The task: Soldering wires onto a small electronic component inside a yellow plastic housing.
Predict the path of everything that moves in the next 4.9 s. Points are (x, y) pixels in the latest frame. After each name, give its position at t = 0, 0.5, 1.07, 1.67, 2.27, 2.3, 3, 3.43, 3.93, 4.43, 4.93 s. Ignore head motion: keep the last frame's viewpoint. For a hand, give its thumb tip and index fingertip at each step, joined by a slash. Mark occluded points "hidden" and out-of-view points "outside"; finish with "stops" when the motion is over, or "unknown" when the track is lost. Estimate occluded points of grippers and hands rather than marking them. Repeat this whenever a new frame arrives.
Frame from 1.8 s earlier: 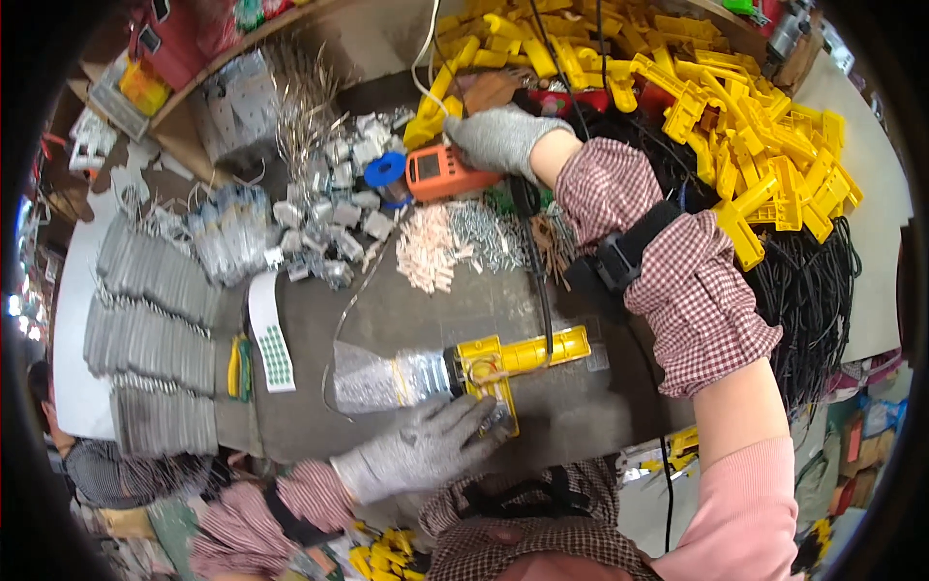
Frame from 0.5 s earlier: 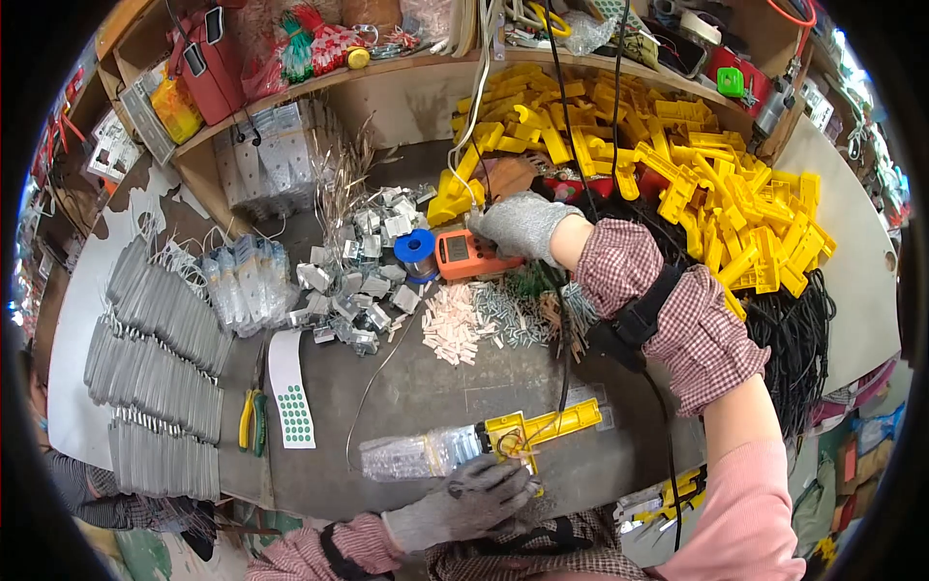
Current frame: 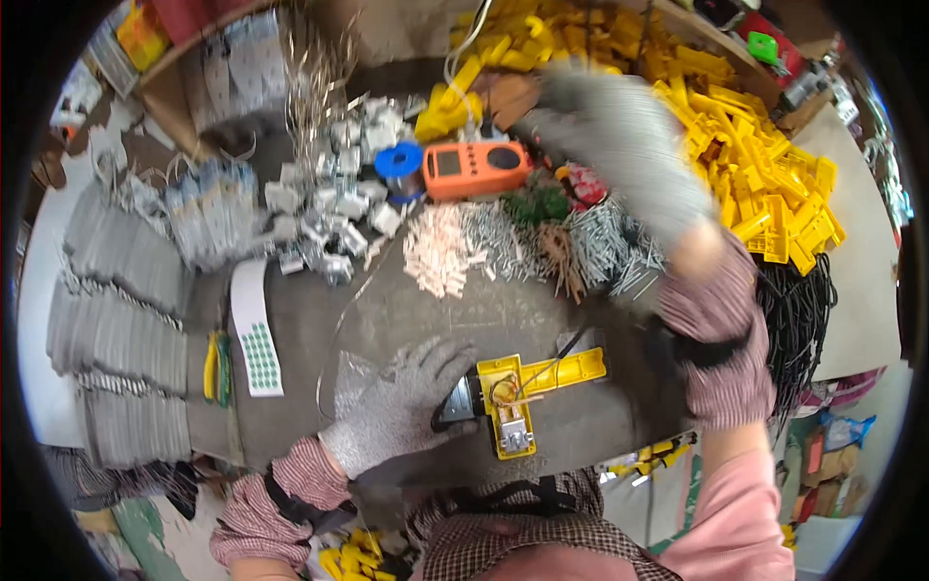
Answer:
yellow housing with bubble-wrapped blade: (493, 389) (513, 390) (522, 391) (511, 387) (470, 389) (469, 389) (471, 387) (467, 387) (496, 384) stops
yellow plastic housing cover: (741, 260) (741, 260) (741, 260) (741, 260) (741, 260) (741, 260) (741, 260) (741, 260) (726, 290) (800, 343) (598, 370)
bundled black power cord: (592, 283) (663, 328) stops
left hand: (480, 429)/(483, 351) (514, 445)/(513, 368) (568, 426)/(570, 380) (514, 405)/(515, 376) (511, 464)/(508, 418) (510, 465)/(508, 420) (499, 463)/(514, 433) (482, 460)/(493, 447) (499, 460)/(508, 438) (493, 464)/(504, 439) (499, 462)/(511, 436)
right hand: (565, 125)/(576, 107) (628, 358)/(611, 335) (618, 383)/(600, 361) (584, 404)/(559, 377) (526, 404)/(506, 383) (527, 408)/(507, 389) (537, 423)/(508, 404) (558, 391)/(542, 372) (750, 272)/(744, 253) (767, 303)/(761, 282) (575, 353)/(578, 325)

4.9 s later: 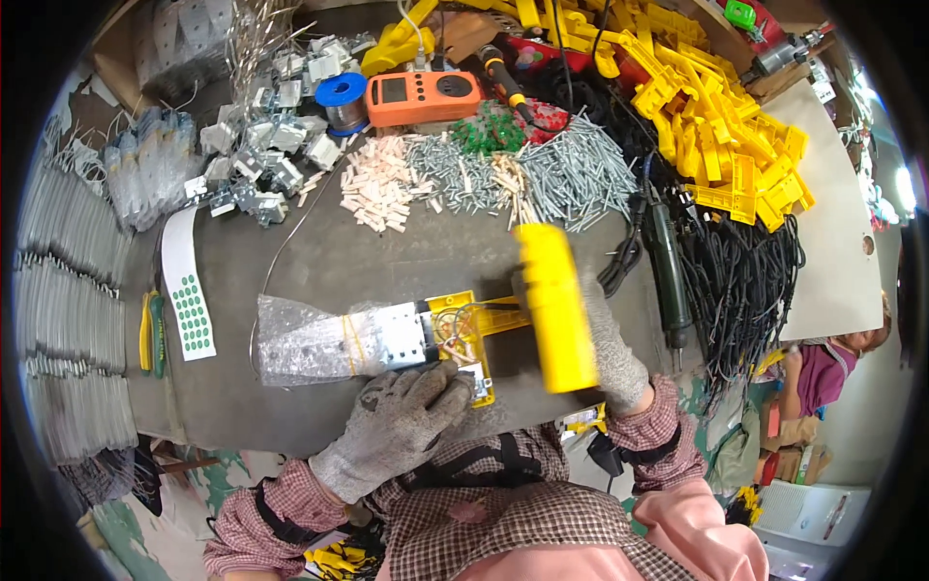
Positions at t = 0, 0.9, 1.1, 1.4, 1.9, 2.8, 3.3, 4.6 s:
yellow housing with bubble-wrapped blade: (440, 328) (428, 331) (429, 330) (431, 336) (443, 335) (417, 333) stops
yellow plastic housing cover: (555, 306) (472, 345) (472, 344) (470, 343) (464, 329) (469, 341) stops
left hand: (451, 417)/(462, 385) (466, 443)/(462, 421) (460, 452)/(461, 404) (465, 414)/(469, 331) (507, 370)/(491, 277) (439, 167)/(442, 146) (405, 246)/(417, 224) (420, 189)/(412, 168)
right hand: (527, 288)/(528, 259) (486, 416)/(480, 283) (485, 414)/(479, 280) (496, 341)/(486, 280) (511, 281)/(507, 271) (479, 188)/(470, 181) (501, 194)/(499, 175) (460, 190)/(462, 179)

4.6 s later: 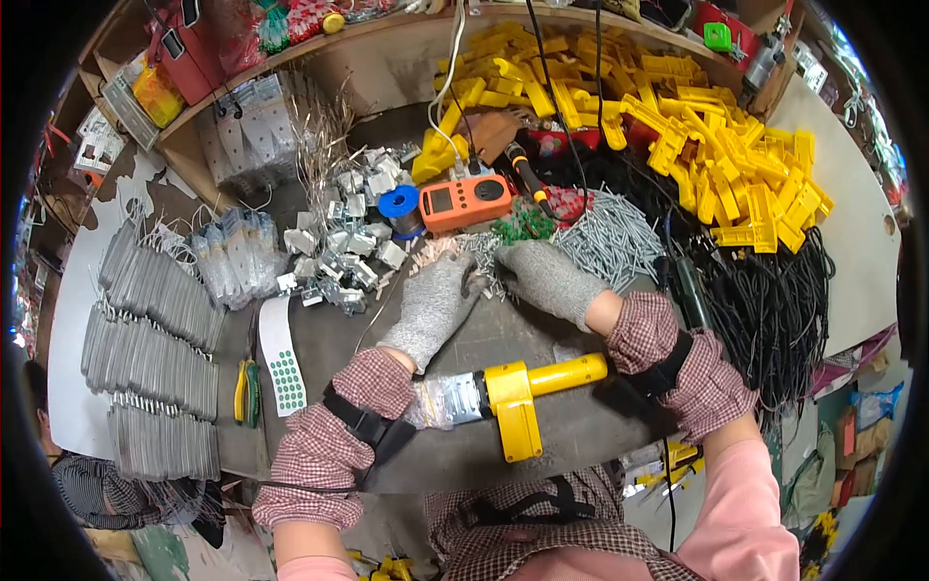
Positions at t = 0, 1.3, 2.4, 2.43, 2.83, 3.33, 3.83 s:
yellow housing with bubble-wrapped blade: (476, 394) (476, 394) (476, 399) (474, 399) (468, 399) (475, 401) (500, 392)
left hand: (474, 279)/(466, 262) (502, 306)/(502, 296) (533, 316)/(537, 305) (532, 318)/(538, 307) (524, 303)/(525, 294) (490, 376)/(504, 357) (601, 273)/(608, 263)
right hand: (507, 276)/(509, 266) (584, 274)/(579, 258) (579, 390)/(578, 356) (578, 390)/(576, 355) (578, 394)/(576, 359) (592, 377)/(592, 345) (647, 283)/(644, 264)

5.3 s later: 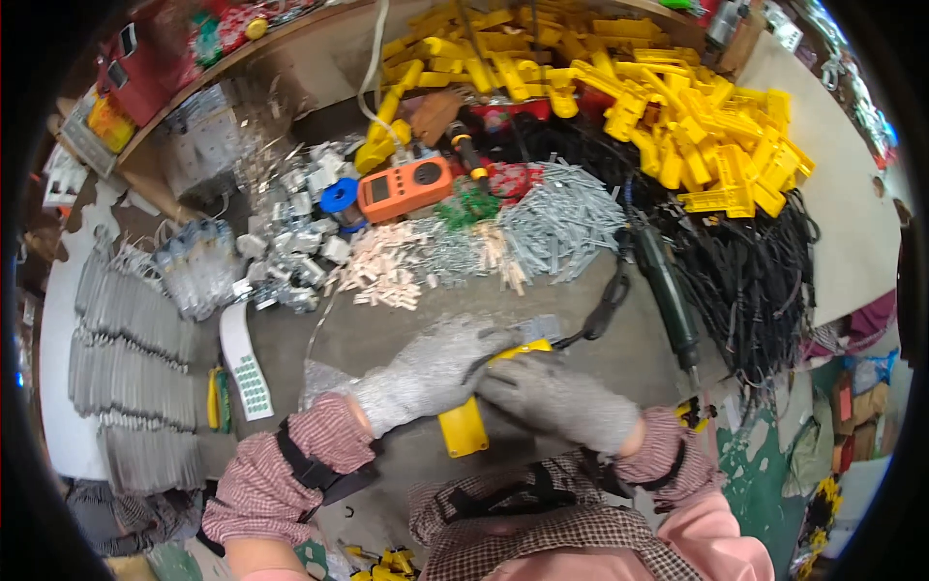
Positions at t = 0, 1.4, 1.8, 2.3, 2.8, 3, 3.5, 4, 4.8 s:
yellow housing with bubble-wrapped blade: (443, 392) (422, 394) (430, 406) (423, 397) (438, 407) (441, 379) (449, 369) (454, 372) (439, 371)
yellow plastic housing cover: (464, 414) (502, 415) (504, 421) (499, 412) (505, 418) (512, 405) (525, 401) (526, 384) (510, 400)
dark green electric screwdriver: (666, 295) (610, 306) (594, 318) (613, 289) (591, 327) (543, 373) (458, 528) (402, 517) (508, 497)
left hand: (486, 373)/(522, 333) (534, 369)/(534, 327) (519, 381)/(532, 332) (527, 378)/(526, 336) (523, 382)/(516, 351) (528, 369)/(517, 329) (531, 368)/(531, 342) (536, 369)/(536, 344) (530, 367)/(522, 337)
right hand: (506, 402)/(485, 387) (657, 387)/(597, 327) (605, 384)/(553, 330) (666, 355)/(591, 282) (605, 369)/(577, 317) (657, 399)/(573, 322) outside/(465, 509) (425, 538)/(422, 506) (577, 571)/(522, 469)

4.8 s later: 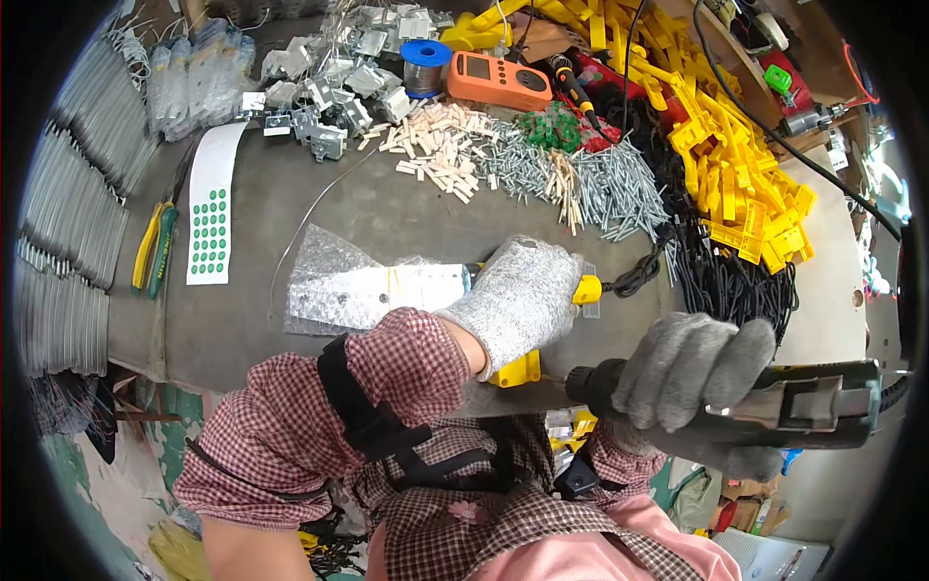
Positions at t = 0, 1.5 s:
yellow housing with bubble-wrapped blade: (453, 286) (489, 330)
dark green electric screwdriver: (733, 404) (653, 279)
left hand: (571, 309)/(568, 276) (506, 331)/(518, 259)
right hand: (745, 489)/(703, 387) (638, 308)/(566, 260)

